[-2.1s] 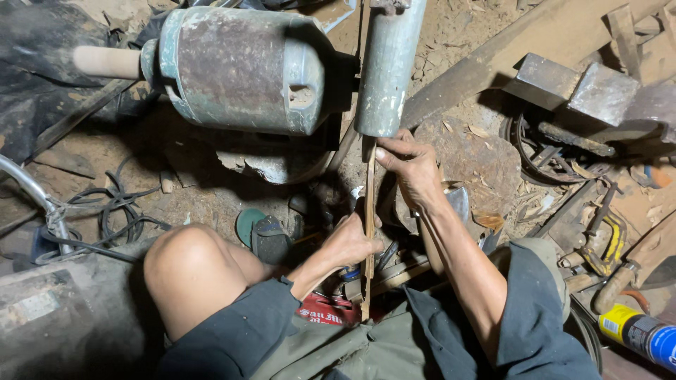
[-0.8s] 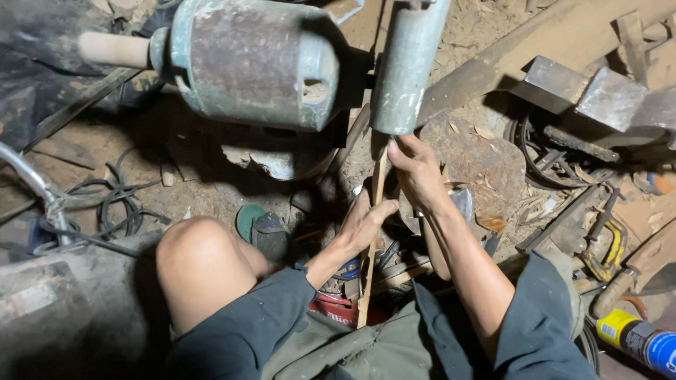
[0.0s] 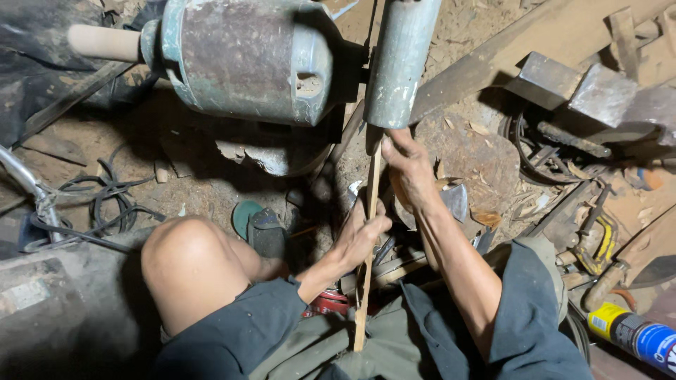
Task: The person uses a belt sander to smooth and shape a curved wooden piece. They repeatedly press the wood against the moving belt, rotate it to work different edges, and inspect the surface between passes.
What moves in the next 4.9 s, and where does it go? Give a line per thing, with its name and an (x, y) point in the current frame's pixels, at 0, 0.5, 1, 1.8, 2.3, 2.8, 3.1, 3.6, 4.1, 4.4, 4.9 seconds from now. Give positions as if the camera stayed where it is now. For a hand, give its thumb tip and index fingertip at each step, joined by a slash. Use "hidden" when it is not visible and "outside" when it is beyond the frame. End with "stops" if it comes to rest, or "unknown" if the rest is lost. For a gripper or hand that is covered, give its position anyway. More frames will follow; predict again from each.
curved wooden sheath piece: (372, 211) (383, 216) (411, 210) (406, 192) (420, 211) (433, 220) (433, 214) (425, 202) (434, 210) (434, 216) (433, 206)
left hand: (387, 220)/(381, 212) (396, 220)/(398, 227) (408, 213)/(422, 212) (401, 191)/(412, 187) (421, 214)/(432, 209) (437, 233)/(437, 232) (434, 228)/(435, 225) (422, 204)/(428, 204) (436, 224)/(435, 223) (442, 233)/(443, 233) (403, 208)/(448, 229)
right hand: (381, 147)/(379, 122) (401, 149)/(409, 123) (411, 144)/(412, 117) (401, 123)/(404, 93) (397, 142)/(397, 114) (400, 166)/(395, 134) (399, 158)/(395, 132) (402, 133)/(397, 103) (400, 157)/(394, 130) (400, 169)/(392, 143) (457, 136)/(453, 116)

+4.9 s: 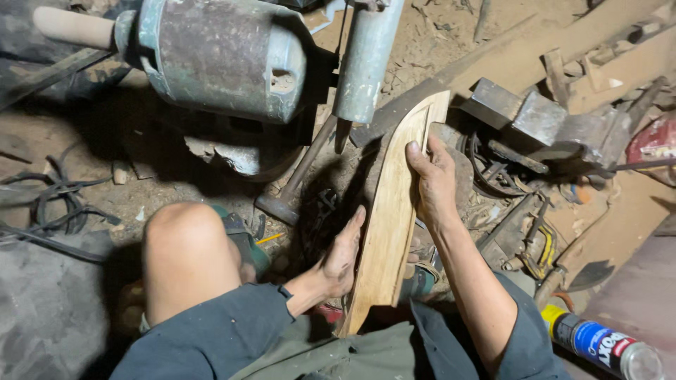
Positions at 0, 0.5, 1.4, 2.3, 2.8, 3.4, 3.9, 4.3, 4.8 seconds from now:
curved wooden sheath piece: (391, 211) (392, 199) (377, 213) (366, 192) (367, 193) (379, 216) (391, 225) (381, 223) (366, 200)
left hand: (362, 213)/(406, 234) (369, 231)/(357, 203) (356, 205)/(389, 221) (370, 198)/(387, 201) (369, 204)/(385, 203) (385, 230)/(396, 224) (398, 248)/(408, 245) (389, 240)/(396, 236) (369, 216)/(369, 211)
right hand: (411, 146)/(408, 128) (422, 165)/(418, 148) (397, 161)/(385, 154) (366, 138)/(379, 109) (363, 144)/(374, 113) (365, 166)/(372, 130) (377, 183)/(380, 148) (366, 175)/(371, 141) (362, 149)/(372, 119)

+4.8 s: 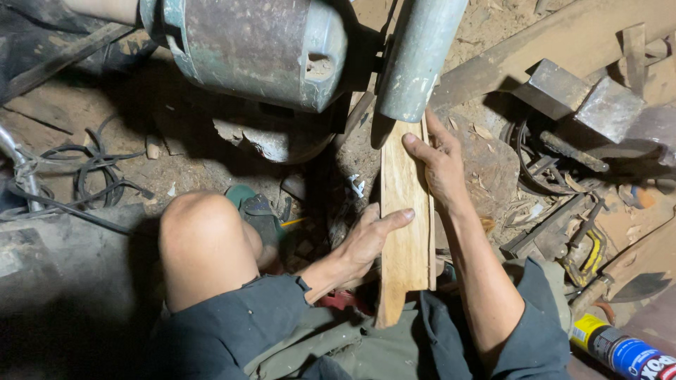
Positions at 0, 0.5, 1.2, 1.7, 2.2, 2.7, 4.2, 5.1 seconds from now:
curved wooden sheath piece: (407, 195) (405, 168) (420, 172) (418, 224) (473, 135) (424, 122) (415, 136) (476, 133)
left hand: (410, 214)/(408, 207) (408, 185)/(415, 182) (402, 208)/(414, 208) (402, 219)/(429, 243) (384, 212)/(368, 200) (387, 186)/(385, 195) (375, 198)/(376, 207) (405, 238)/(391, 189)
right hand: (407, 139)/(420, 105) (423, 115)/(439, 76) (488, 139)/(451, 130) (410, 222)/(426, 177) (466, 147)/(475, 119) (428, 92)/(437, 70) (411, 110)/(425, 89) (466, 144)/(482, 130)

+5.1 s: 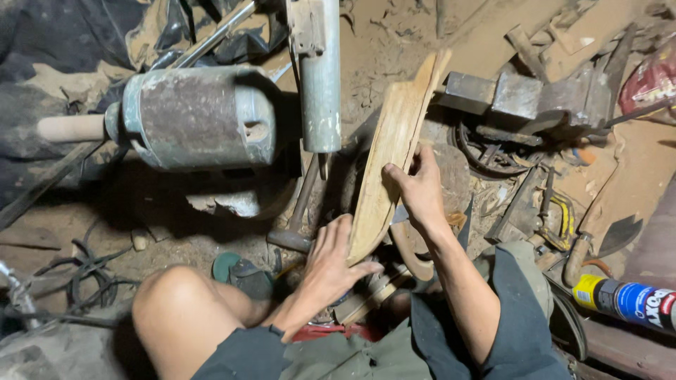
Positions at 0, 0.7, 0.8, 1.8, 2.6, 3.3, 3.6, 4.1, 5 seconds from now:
curved wooden sheath piece: (393, 153) (389, 165) (390, 163) (393, 189) (389, 153) (395, 157) (434, 154) (508, 161) (443, 142)
left hand: (368, 258)/(342, 219) (356, 237)/(365, 227) (355, 236)/(363, 224) (338, 269)/(346, 243) (349, 257)/(354, 220) (343, 263)/(350, 238) (340, 264)/(350, 239) (356, 257)/(359, 255) (360, 236)/(366, 224)
right hand: (389, 164)/(399, 149) (408, 165)/(411, 149) (408, 164)/(412, 149) (393, 213)/(396, 186) (387, 166)/(399, 136) (392, 176)/(394, 139) (424, 172)/(440, 142) (508, 169)/(498, 157) (442, 155)/(437, 144)

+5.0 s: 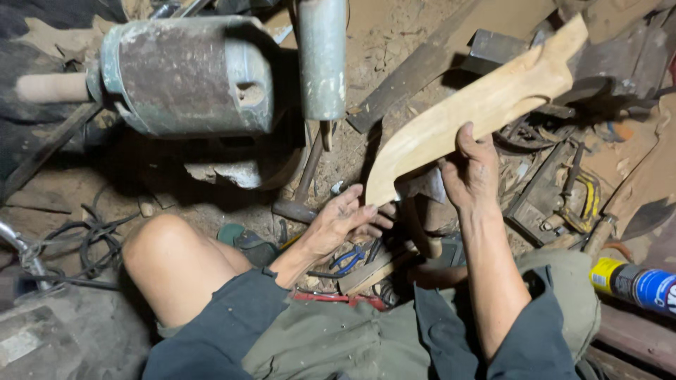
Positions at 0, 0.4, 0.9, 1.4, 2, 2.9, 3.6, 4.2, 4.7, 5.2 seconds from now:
curved wooden sheath piece: (475, 109) (453, 90) (391, 77) (352, 134) (347, 145) (340, 147) (342, 149) (343, 153) (347, 149) (359, 142)
left hand: (373, 208)/(381, 195) (348, 202)/(364, 194) (351, 194)/(357, 180) (342, 173)/(346, 177) (341, 169)/(345, 176) (339, 168)/(345, 179) (343, 170)/(348, 184) (341, 181)/(344, 193) (350, 213)/(349, 215) (374, 194)/(370, 175)
right hand: (472, 124)/(467, 111) (423, 138)/(426, 99) (380, 120)/(392, 73) (360, 113)/(368, 76) (352, 113)/(352, 85) (349, 115)/(349, 89) (349, 116)/(349, 93) (350, 136)/(351, 104) (352, 139)/(353, 112) (374, 107)/(367, 84)

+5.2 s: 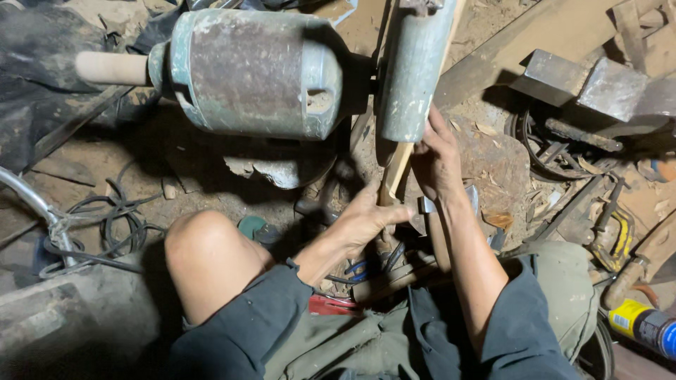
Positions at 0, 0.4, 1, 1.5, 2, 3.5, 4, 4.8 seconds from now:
curved wooden sheath piece: (401, 156) (388, 163) (384, 166) (383, 169) (378, 175) (400, 160) (391, 160) (384, 171)
left hand: (412, 213)/(407, 191) (398, 190)/(395, 189) (395, 199)/(390, 198) (392, 222)/(387, 217) (385, 245)/(381, 238) (405, 239)/(400, 215) (401, 186)/(396, 191) (395, 215)/(390, 213)
right hand: (423, 123)/(415, 97) (397, 115)/(393, 95) (389, 127)/(393, 97) (384, 147)/(389, 115) (382, 161)/(381, 143) (416, 155)/(414, 115) (399, 114)/(395, 98) (386, 147)/(388, 116)

